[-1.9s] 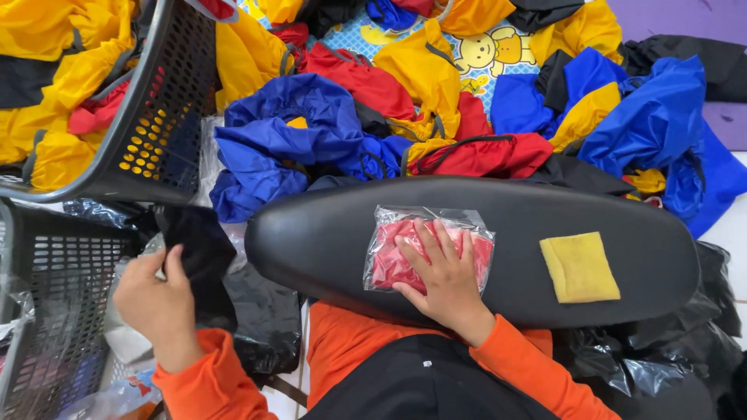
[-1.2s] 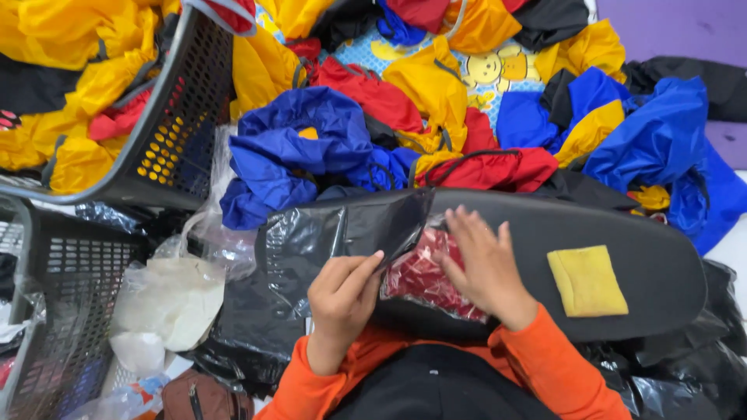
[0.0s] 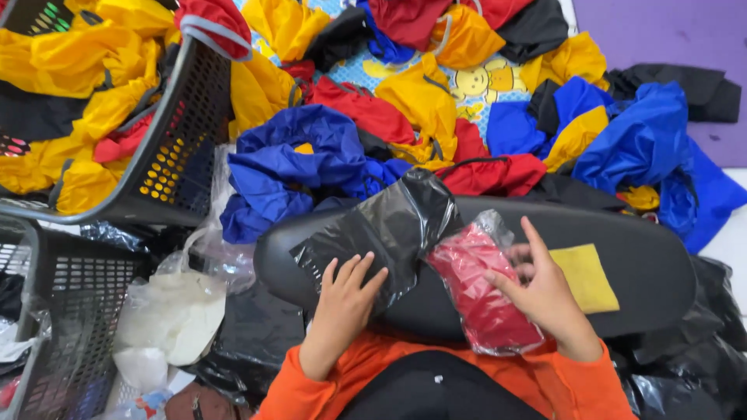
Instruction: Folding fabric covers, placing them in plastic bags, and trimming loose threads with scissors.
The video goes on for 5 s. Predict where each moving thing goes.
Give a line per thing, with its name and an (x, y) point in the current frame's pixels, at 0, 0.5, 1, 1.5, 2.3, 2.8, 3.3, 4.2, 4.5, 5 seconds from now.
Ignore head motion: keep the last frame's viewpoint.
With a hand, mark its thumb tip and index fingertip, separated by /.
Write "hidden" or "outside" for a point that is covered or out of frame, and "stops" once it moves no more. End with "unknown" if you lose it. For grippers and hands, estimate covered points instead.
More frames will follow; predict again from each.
red cover in clear plastic bag: (486, 286) (529, 270) (568, 249) (528, 280) (539, 296) (486, 338) (469, 329) (457, 317) (500, 282) (522, 313)
black plastic mailer bag: (377, 237) (393, 241) (392, 257) (396, 259) (431, 231) (448, 203) (454, 235) (437, 243) (447, 212) (421, 236)
left hand: (365, 293)/(384, 272) (364, 269)/(358, 233) (380, 283)/(371, 253) (397, 295)/(397, 279) (395, 246)/(405, 247) (474, 284)/(462, 257) (452, 276)/(454, 230) (406, 277)/(410, 248) (426, 233)/(441, 231) (412, 277)/(417, 274)
right hand: (489, 273)/(526, 218) (538, 251)/(569, 205) (591, 240)/(622, 207) (543, 259)/(560, 230) (570, 278)/(556, 235) (498, 335)/(465, 298) (474, 342)/(456, 284) (454, 346)/(445, 278) (486, 295)/(506, 254) (529, 297)/(565, 242)

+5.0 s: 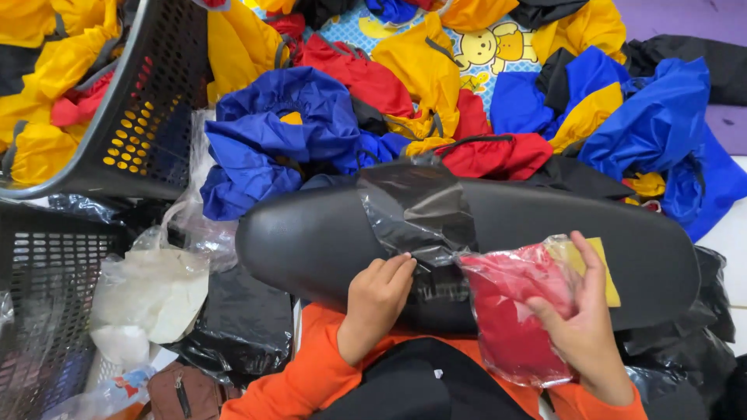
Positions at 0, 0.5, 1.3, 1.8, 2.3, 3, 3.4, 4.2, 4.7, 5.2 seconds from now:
red cover in clear plastic bag: (522, 309) (535, 311) (484, 320) (483, 318) (484, 320) (480, 296) (484, 288) (477, 301) (482, 291) (482, 298)
black plastic mailer bag: (418, 222) (432, 212) (401, 216) (399, 218) (413, 221) (419, 218) (408, 212) (390, 222) (381, 216) (382, 222)
left hand: (406, 265)/(412, 262) (426, 235)/(438, 250) (427, 262)/(456, 230) (419, 286)/(451, 247) (433, 287)/(470, 265) (424, 272)/(449, 235) (425, 262)/(460, 235) (416, 302)/(456, 261) (404, 284)/(447, 253) (410, 292)/(452, 257)
right hand: (532, 295)/(575, 235) (569, 288)/(569, 274) (484, 293)/(485, 260) (479, 280)/(462, 255) (481, 280)/(484, 250) (484, 258)/(484, 254) (462, 336)/(473, 279) (458, 326)/(452, 275) (502, 308)/(535, 258) (483, 310)/(490, 273)

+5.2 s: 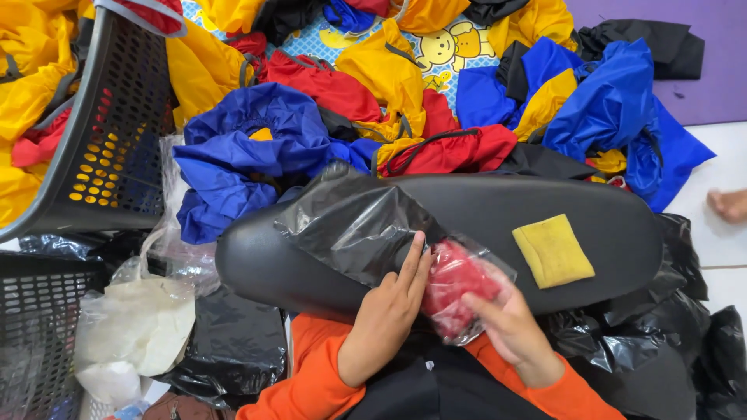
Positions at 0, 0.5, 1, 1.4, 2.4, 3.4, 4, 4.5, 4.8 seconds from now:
red cover in clear plastic bag: (462, 287) (480, 274) (467, 281) hidden hidden hidden hidden hidden hidden
black plastic mailer bag: (356, 225) (367, 230) (372, 234) (378, 239) (376, 244) (390, 262) (392, 266) (397, 266) (398, 268)
left hand: (391, 291)/(427, 250) (409, 295)/(443, 262) (418, 294)/(449, 267) (428, 308)/(461, 280) (422, 280)/(417, 228) (410, 336)/(412, 338) (377, 356)/(389, 340) (359, 318)/(366, 314) (353, 294)/(359, 294)
right hand: (464, 298)/(468, 262) (482, 270)/(496, 242) (456, 289)/(452, 276) (456, 269)/(455, 284) (439, 278)/(435, 261) (476, 272)/(469, 266) (465, 309)/(449, 303) (462, 297)/(454, 299) (450, 277)/(454, 283)

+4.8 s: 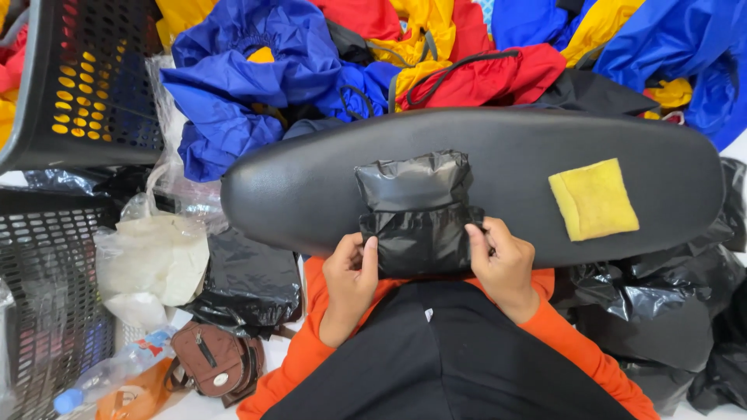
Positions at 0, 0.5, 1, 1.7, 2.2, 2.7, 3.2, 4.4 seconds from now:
black plastic mailer bag: (418, 216) (418, 197) (416, 189) (417, 186) (415, 184) (417, 183) (416, 182) (441, 249)
left hand: (369, 242)/(375, 242) (441, 232)/(442, 186) (432, 234)/(432, 185) (436, 231)/(432, 182) (422, 224)/(427, 178) (424, 226)/(410, 172) (422, 223)/(411, 171) (381, 257)/(385, 144)
right hand: (475, 227)/(478, 233) (463, 229)/(480, 193) (404, 239)/(409, 183) (407, 229)/(413, 176) (401, 230)/(412, 172) (400, 217)/(404, 165) (399, 219)/(404, 164) (519, 232)/(480, 219)

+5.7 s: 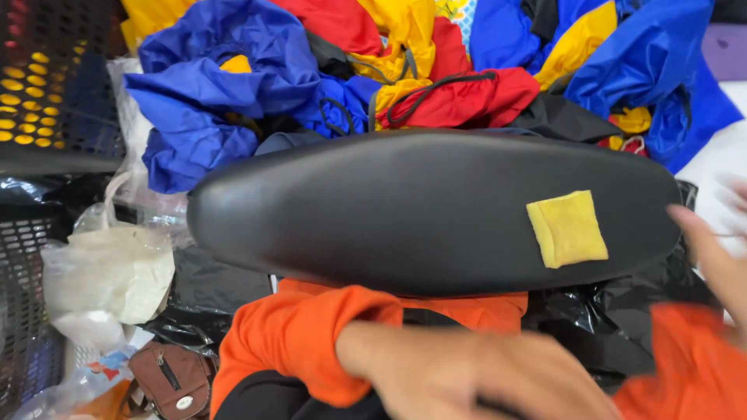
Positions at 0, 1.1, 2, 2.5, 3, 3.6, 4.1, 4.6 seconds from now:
red fabric cover with black trim: (461, 102) (487, 137) (459, 246) (470, 226) (492, 229) (456, 231) (458, 224) (449, 222)
yellow sponge pad: (566, 229) (566, 229) (541, 230) (524, 231) (606, 256) (601, 225) stops
left hand: (547, 409)/(602, 388) (422, 183)/(422, 171) (263, 276)/(250, 246) (440, 275)/(448, 242) (417, 250)/(427, 244) (452, 307)/(467, 307) (444, 248)/(441, 213) (436, 229)/(436, 215)
right hand: (646, 195)/(697, 164) (455, 249)/(455, 219) (529, 290)/(542, 254) (512, 245)/(538, 208) (591, 252)/(606, 244) (558, 299)/(561, 298) (514, 310)/(517, 296) (578, 318)/(584, 300)

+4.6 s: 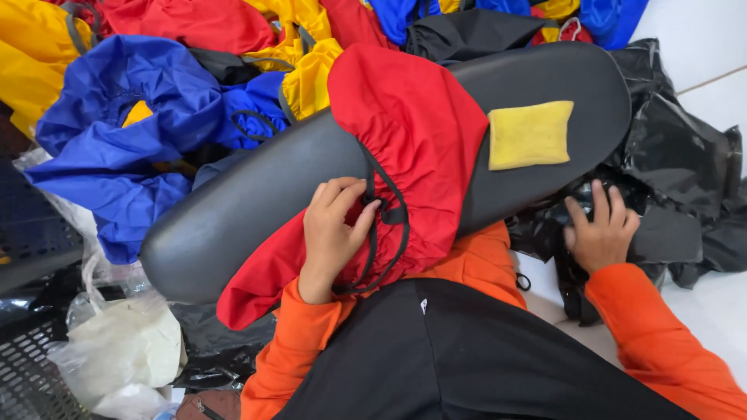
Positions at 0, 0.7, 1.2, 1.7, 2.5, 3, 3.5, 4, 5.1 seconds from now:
red fabric cover with black trim: (391, 187) (378, 181) (355, 188) (354, 211) (400, 224) (360, 218) (338, 216) (354, 207) (358, 222)
black-handled scissors: (521, 278) (529, 291) (500, 254) (424, 156) (526, 174) (396, 253) (469, 246) (447, 254) (483, 206)
left hand: (374, 200)/(368, 187) (359, 199)/(348, 169) (349, 213)/(356, 170) (319, 227)/(332, 192) (345, 258)/(338, 199) (359, 254)/(368, 248) (322, 253)/(342, 252) (380, 246)/(377, 260) (372, 244)/(386, 235)
right hand: (569, 223)/(567, 205) (517, 263)/(521, 254) (370, 201)/(380, 158) (410, 177)/(431, 150) (500, 169)/(518, 163) (382, 253)/(415, 243) (477, 243)/(489, 250) (450, 255)/(456, 254) (501, 220)/(505, 206)

